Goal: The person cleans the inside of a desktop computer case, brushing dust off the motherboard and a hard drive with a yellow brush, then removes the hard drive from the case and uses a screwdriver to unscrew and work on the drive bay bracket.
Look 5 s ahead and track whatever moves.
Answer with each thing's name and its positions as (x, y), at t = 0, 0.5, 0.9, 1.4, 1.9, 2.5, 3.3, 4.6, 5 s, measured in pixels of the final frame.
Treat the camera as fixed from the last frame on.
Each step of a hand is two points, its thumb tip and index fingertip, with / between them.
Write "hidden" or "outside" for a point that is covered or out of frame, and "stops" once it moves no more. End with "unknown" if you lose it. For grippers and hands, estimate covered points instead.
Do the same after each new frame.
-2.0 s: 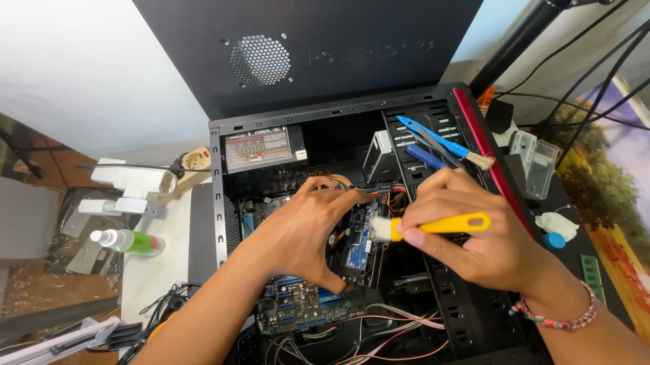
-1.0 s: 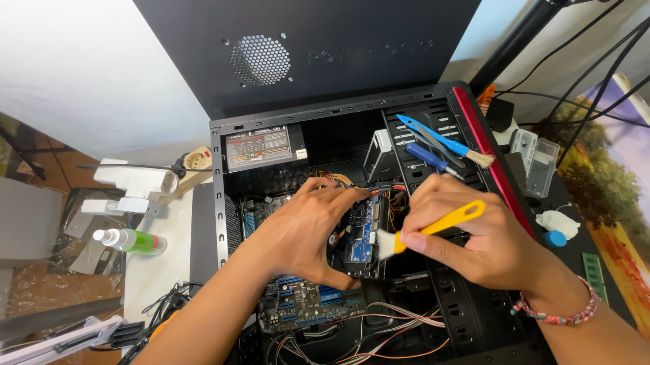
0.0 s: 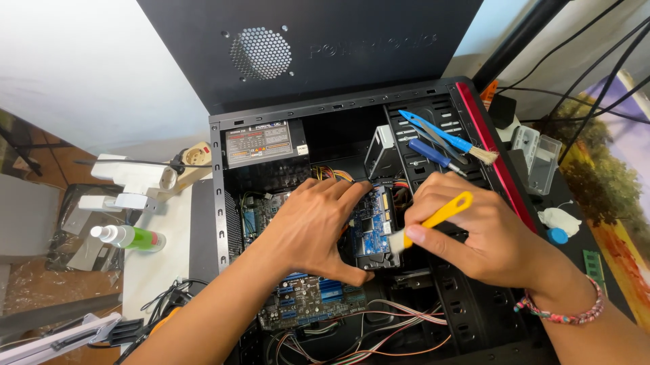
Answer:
yellow-handled brush: (431, 222) (427, 227) (434, 220) (456, 192) (458, 171) (467, 164) (427, 180) (400, 196) (441, 203)
hard drive: (373, 227) (372, 222) (371, 218) (375, 218) (381, 230) (361, 216) (359, 228) (362, 232) (364, 234)
left hand: (364, 278)/(358, 184) (370, 275)/(351, 180) (369, 269)/(352, 179) (376, 271)/(357, 176) (377, 281)/(371, 185) (371, 220)/(363, 156) (324, 183)/(386, 204) (298, 167)/(375, 198) (308, 174)/(373, 193)
right hand: (411, 234)/(416, 231) (409, 239)/(415, 235) (412, 232)/(417, 229) (434, 197)/(430, 194) (441, 174)/(432, 171) (452, 165)/(440, 153) (396, 257)/(398, 158) (372, 282)/(372, 199) (418, 184)/(408, 173)

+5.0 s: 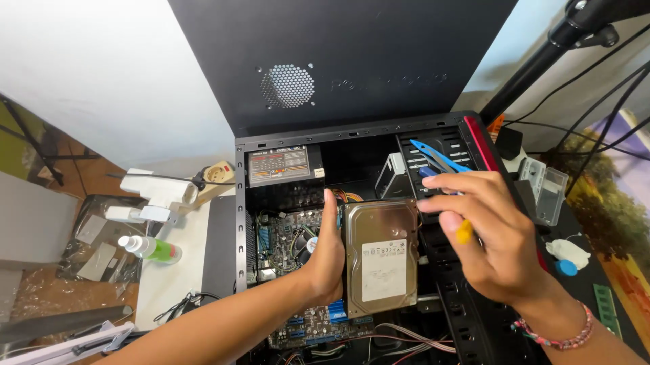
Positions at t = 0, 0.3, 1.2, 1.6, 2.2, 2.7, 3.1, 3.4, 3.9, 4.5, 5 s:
yellow-handled brush: (463, 231) (475, 224) (443, 221) (429, 222) (424, 226) (463, 207) (441, 215) (464, 210) (455, 205) (475, 198) (473, 202)
left hand: (329, 196)/(390, 216) (327, 196)/(376, 210) (332, 198)/(394, 213) (328, 194)/(397, 212) (338, 197)/(394, 214) (335, 198)/(386, 212) stops
right hand: (440, 212)/(430, 200) (469, 215)/(452, 216) (437, 218)/(436, 205) (432, 220)/(425, 210) (419, 231)/(417, 218) (476, 210)/(448, 213) (459, 222)/(436, 215) (475, 211)/(453, 214) (465, 202)/(449, 200) (489, 187)/(469, 195) (483, 189)/(467, 198)

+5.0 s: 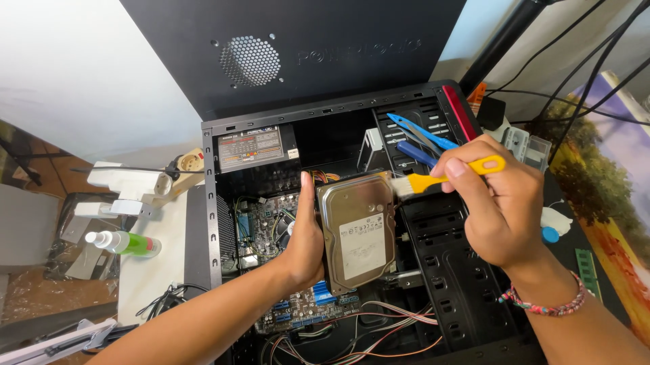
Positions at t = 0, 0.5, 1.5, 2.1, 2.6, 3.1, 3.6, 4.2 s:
yellow-handled brush: (449, 175) (447, 176) (403, 207) (425, 188) (423, 188) (432, 187) (434, 185) (380, 238)
hard drive: (359, 232) (359, 230) (355, 224) (354, 225) (354, 226) (352, 225) (353, 224) (348, 217)
left hand: (304, 178)/(369, 190) (306, 179)/(364, 189) (302, 174)/(371, 190) (297, 173)/(372, 184) (299, 174)/(371, 186) (294, 173)/(372, 182) (295, 173)/(374, 184) (291, 173)/(355, 179)
right hand: (458, 161)/(443, 172) (457, 162)/(444, 172) (409, 202)/(399, 204) (435, 180)/(417, 183) (432, 177)/(418, 181) (442, 173)/(427, 181) (442, 172)/(429, 179) (385, 241)/(376, 232)

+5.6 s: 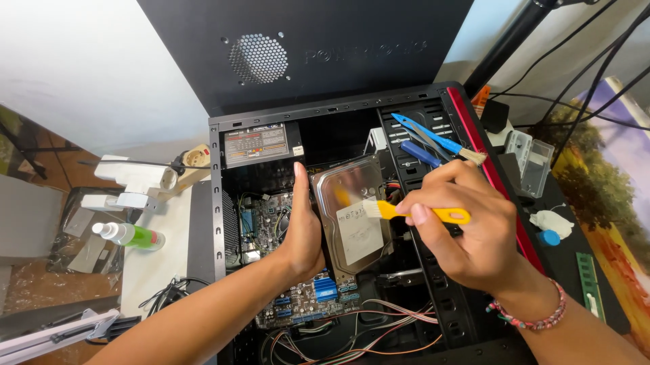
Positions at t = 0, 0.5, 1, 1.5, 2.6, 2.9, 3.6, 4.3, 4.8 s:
yellow-handled brush: (416, 213) (421, 206) (426, 206) (426, 206) (389, 229) (389, 233) (377, 251) (385, 242) (388, 232)
right hand: (417, 203)/(407, 204) (421, 196)/(418, 202) (421, 197)/(420, 205) (422, 197)/(420, 203) (385, 226)/(386, 225) (385, 227)/(386, 226) (378, 248)/(371, 247) (388, 235)/(379, 237) (393, 221)/(385, 225)

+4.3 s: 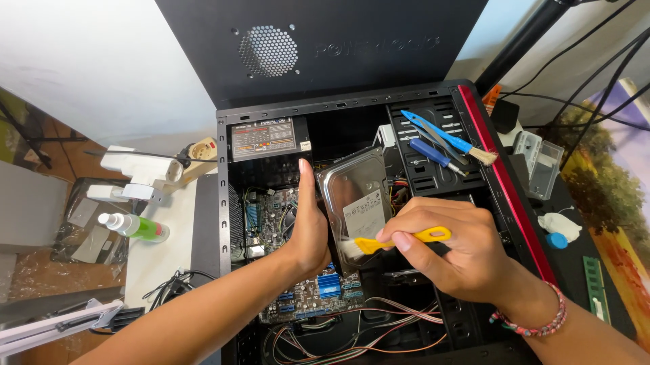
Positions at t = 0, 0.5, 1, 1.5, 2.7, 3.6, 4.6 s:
yellow-handled brush: (395, 241) (398, 231) (398, 226) (429, 181) (435, 202) (406, 224) (378, 264)
hard drive: (356, 208) (356, 208) (356, 208) (347, 201) (342, 197) stops
left hand: (301, 167)/(363, 178) (299, 166)/(363, 173) (297, 166)/(364, 173) (279, 163)/(360, 166) (273, 160)/(366, 167) (271, 163)/(348, 159) (275, 164)/(347, 161)
right hand: (399, 234)/(389, 236) (404, 221)/(395, 224) (407, 223)/(390, 219) (438, 175)/(420, 176) (436, 193)/(430, 200) (401, 222)/(402, 219) (380, 268)/(376, 266)

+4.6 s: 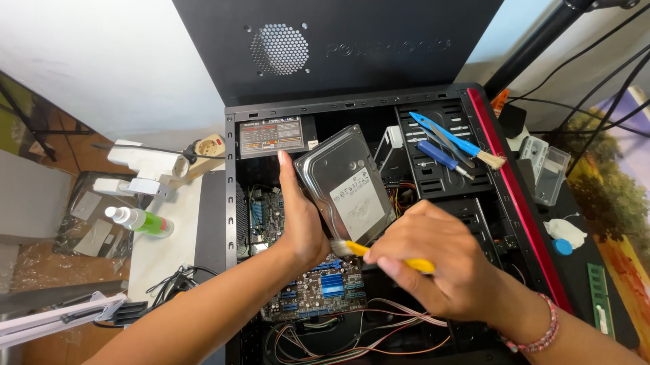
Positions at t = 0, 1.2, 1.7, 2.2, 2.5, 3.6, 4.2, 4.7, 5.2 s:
yellow-handled brush: (382, 258) (405, 213) (396, 204) (392, 215) (428, 180) (443, 175) (414, 215) (414, 211) (410, 214)
hard drive: (345, 190) (337, 187) (337, 191) (339, 190) (337, 187) (336, 188) (330, 182) stops
left hand: (280, 159)/(351, 158) (271, 156)/(341, 152) (271, 158)/(339, 153) (274, 157)/(336, 151) (269, 156)/(335, 149) (267, 157)/(331, 148) (262, 156)/(339, 146) (252, 158)/(306, 141) (256, 158)/(312, 145)
right hand: (383, 261)/(379, 260) (406, 211)/(397, 204) (407, 205)/(407, 195) (405, 213)/(404, 204) (438, 176)/(440, 171) (454, 171)/(457, 167) (413, 212)/(423, 215) (421, 207)/(429, 210) (412, 214)/(418, 214)

